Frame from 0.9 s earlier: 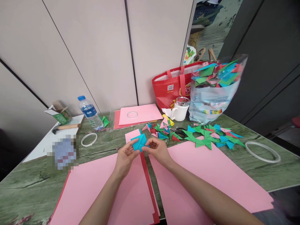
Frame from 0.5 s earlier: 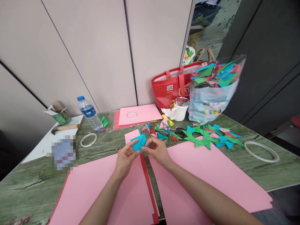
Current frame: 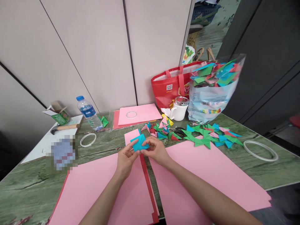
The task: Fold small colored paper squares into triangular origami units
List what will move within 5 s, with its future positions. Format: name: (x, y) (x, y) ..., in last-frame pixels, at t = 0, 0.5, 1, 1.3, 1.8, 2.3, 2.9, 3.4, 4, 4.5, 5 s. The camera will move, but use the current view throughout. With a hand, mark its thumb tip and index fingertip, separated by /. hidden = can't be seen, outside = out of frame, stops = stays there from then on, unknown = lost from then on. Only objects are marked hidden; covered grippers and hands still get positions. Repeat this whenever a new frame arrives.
blue folded origami paper: (140, 143) (137, 141) (139, 148) (139, 150) (143, 153) (144, 157) (143, 153) (144, 153) (144, 156) stops
left hand: (141, 151)/(137, 138) (138, 148)/(132, 136) (135, 145)/(136, 140) (137, 146)/(139, 148) (141, 149)/(144, 151) (143, 151)/(145, 154) (143, 150)/(145, 151) (141, 151)/(144, 150) (144, 152)/(145, 155) stops
right hand: (142, 150)/(142, 146) (147, 142)/(143, 143) (144, 147)/(141, 144) (144, 149)/(140, 144) (143, 147)/(140, 143) (142, 147)/(140, 150) (143, 144)/(142, 151) (142, 146)/(140, 149) stops

